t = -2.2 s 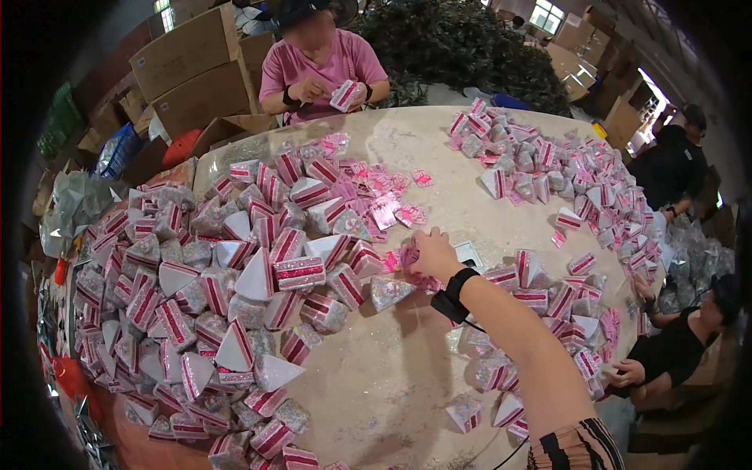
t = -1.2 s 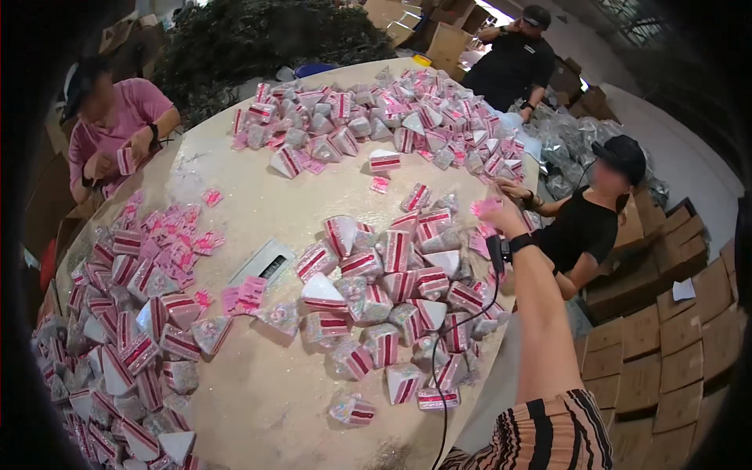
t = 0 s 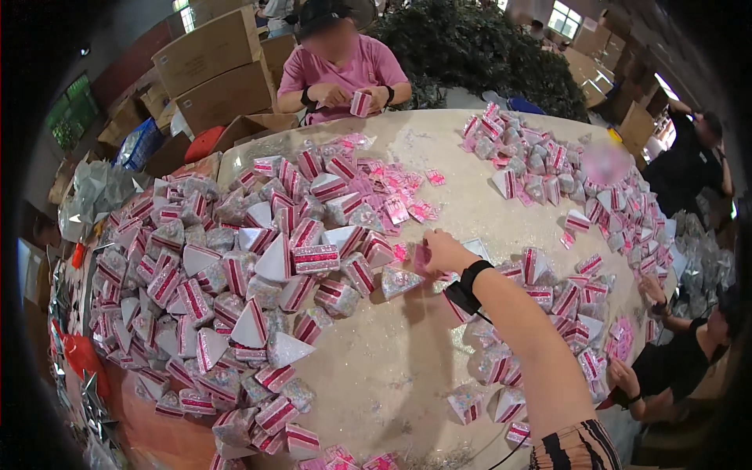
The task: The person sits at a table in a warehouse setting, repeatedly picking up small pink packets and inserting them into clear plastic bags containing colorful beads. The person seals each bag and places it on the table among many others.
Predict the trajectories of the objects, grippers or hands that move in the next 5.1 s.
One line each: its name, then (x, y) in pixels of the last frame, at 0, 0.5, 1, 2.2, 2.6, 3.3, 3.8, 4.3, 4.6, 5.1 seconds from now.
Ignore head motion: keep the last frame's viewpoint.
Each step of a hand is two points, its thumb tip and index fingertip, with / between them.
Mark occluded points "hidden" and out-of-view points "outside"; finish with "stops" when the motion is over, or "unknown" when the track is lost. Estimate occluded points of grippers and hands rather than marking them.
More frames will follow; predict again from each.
bunch of pink tags: (421, 255) (406, 210) (389, 204) (633, 316) (623, 328) stops
large bunch of pink tags: hidden hidden hidden hidden hidden (382, 176) (374, 176) (401, 187) (386, 185) (419, 141)
right hand: (426, 271)/(424, 245) (414, 241)/(418, 218) (387, 221)/(400, 191) (626, 302)/(626, 299) (640, 309)/(655, 328) (413, 207)/(426, 160) (377, 210)/(364, 194) (387, 205)/(400, 177) (391, 206)/(393, 181) (417, 154)/(429, 139)

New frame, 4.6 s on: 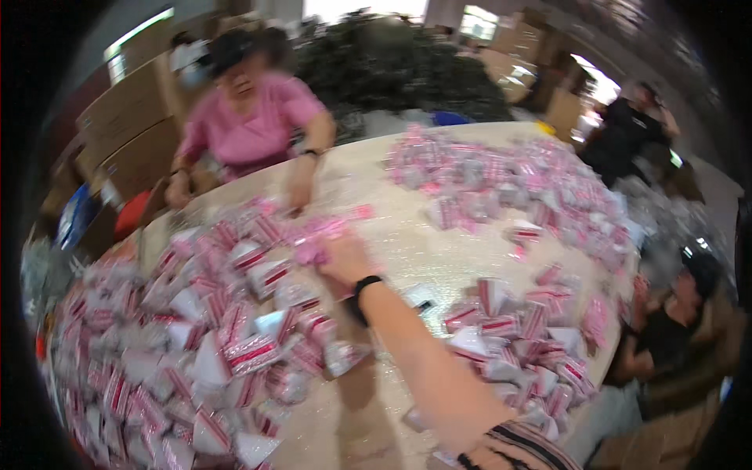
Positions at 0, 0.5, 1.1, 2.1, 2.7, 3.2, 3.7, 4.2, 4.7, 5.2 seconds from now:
large bunch of pink tags: (317, 241) (344, 188) (412, 95) outside outside stops
right hand: (327, 263)/(324, 234) (344, 205)/(355, 183) (375, 96)/(381, 83) outside outside outside outside outside outside outside

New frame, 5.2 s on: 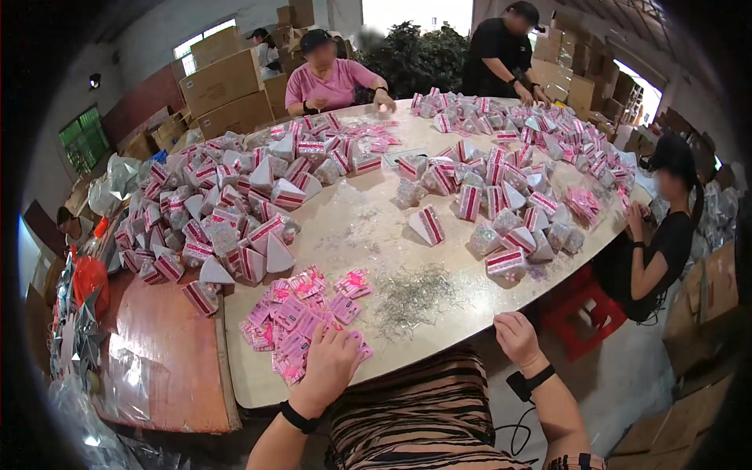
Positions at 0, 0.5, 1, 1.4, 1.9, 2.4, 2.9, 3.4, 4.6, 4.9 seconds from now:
single pink tag: (358, 348) (358, 348) (358, 348) (358, 348) (349, 347) (347, 349) (331, 320) (353, 315) hidden hidden
glittery cake slice ornament: (278, 254) (278, 254) (278, 254) (278, 254) (278, 254) (278, 254) (278, 254) (278, 254) (279, 244) (280, 238)
thin silver hanging string: hidden (429, 313) (371, 332) (365, 336) (370, 338) (348, 333) (328, 301) (336, 305) (380, 285) (379, 285)
left hand: (360, 356)/(356, 344) (362, 352)/(358, 342) (367, 334)/(363, 330) (356, 342)/(353, 339) (343, 346)/(340, 333) (339, 338)/(335, 335) (317, 322)/(316, 317) (324, 317)/(329, 301) (287, 247)/(279, 245) (281, 239)/(281, 231)
right hand: (500, 327)/(498, 323) (432, 317)/(432, 312) (378, 335)/(378, 331) (376, 336)/(376, 333) (375, 338)/(378, 337) (357, 334)/(358, 330) (330, 305)/(328, 309) (341, 307)/(339, 311) (389, 287)/(385, 283) (391, 284)/(386, 278)

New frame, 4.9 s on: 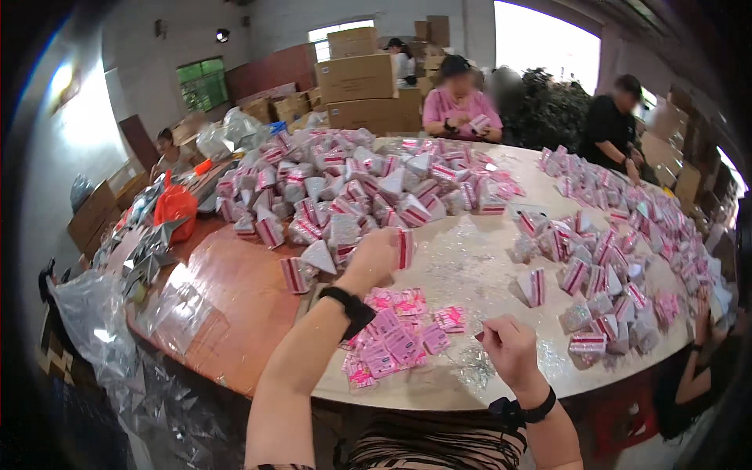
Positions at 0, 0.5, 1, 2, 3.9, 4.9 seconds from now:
glittery cake slice ornament: (396, 249) (426, 274) (421, 274) (424, 284) (424, 354) (427, 354)
thin silver hanging string: (479, 328) (458, 296) (454, 301) (449, 301) (449, 383) (449, 391)
left hand: (395, 250)/(397, 242) (408, 276)/(413, 263) (413, 280)/(407, 267) (426, 298)/(413, 281) (437, 389)/(442, 382) (413, 360)/(420, 353)
right hand: (490, 330)/(489, 324) (465, 304)/(465, 300) (461, 312)/(463, 308) (450, 311)/(457, 309) (455, 390)/(455, 387) (448, 404)/(449, 398)

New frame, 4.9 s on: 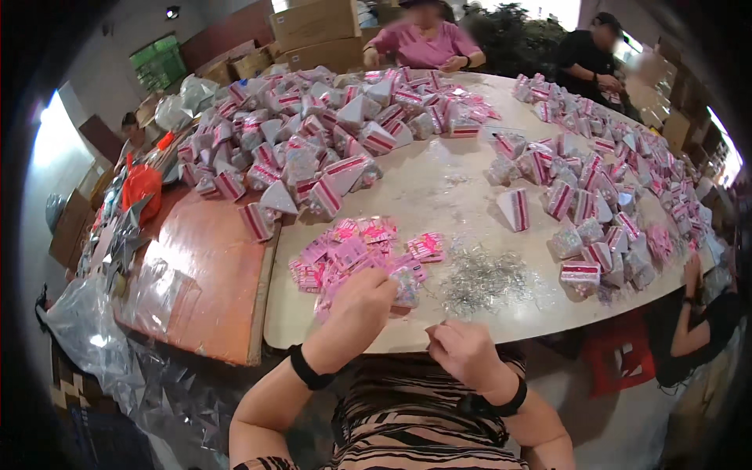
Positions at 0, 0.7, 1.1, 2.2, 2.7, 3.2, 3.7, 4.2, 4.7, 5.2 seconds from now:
glittery cake slice ornament: (401, 289) (391, 290) (388, 290) (394, 274) (397, 270) (391, 265) (392, 266) (395, 272) (400, 306) (397, 313)
thin silver hanging string: (430, 329) (406, 324) (416, 321) (411, 285) (411, 284) hidden hidden hidden hidden hidden
left hand: (386, 298)/(393, 289) (375, 297)/(378, 287) (357, 290)/(355, 283) (402, 292)/(390, 247) (398, 291)/(391, 245) (394, 291)/(395, 245) (391, 292)/(394, 251) (397, 298)/(395, 260) (404, 324)/(400, 280) (399, 327)/(396, 287)
right hand: (431, 344)/(431, 337) (410, 342)/(414, 333) (417, 338)/(424, 332) (416, 291)/(414, 286) (418, 293)/(417, 288) (418, 293)/(422, 292) (421, 294)/(422, 290) (426, 299)/(424, 292) (432, 311)/(427, 304) (422, 330)/(422, 325)

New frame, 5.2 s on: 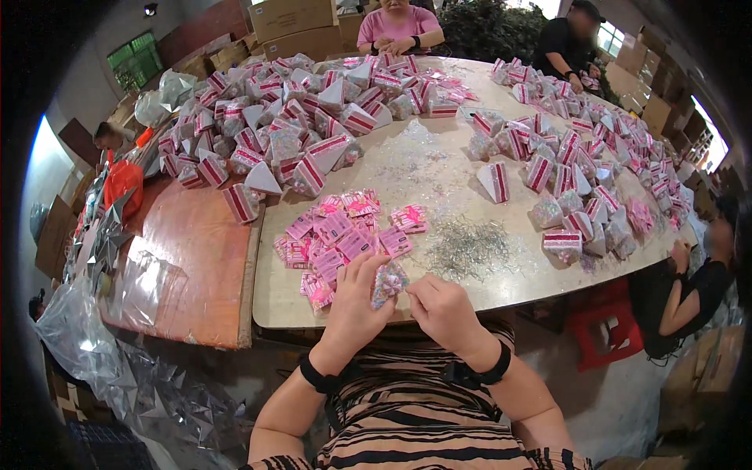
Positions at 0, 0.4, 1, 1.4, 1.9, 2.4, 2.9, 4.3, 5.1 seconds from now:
single pink tag: hidden hidden hidden hidden hidden (418, 324) (420, 324) (530, 268) hidden
glittery cake slice ornament: (387, 283) (388, 282) (389, 281) (390, 281) (393, 282) (395, 285) (395, 287) (497, 255) hidden
left hand: (389, 298)/(385, 257) (389, 299)/(387, 258) (395, 301)/(397, 261) (396, 302)/(401, 262) (397, 304)/(407, 268) (400, 306)/(410, 274) (400, 310)/(410, 273) (400, 302)/(400, 265) (387, 285)/(390, 254)
right hand: (412, 299)/(412, 294) (414, 300)/(416, 296) (420, 305)/(417, 298) (424, 302)/(425, 300) (425, 305)/(424, 301) (422, 306)/(423, 299) (417, 303)/(419, 304) (534, 241)/(533, 242) (541, 248)/(544, 236)

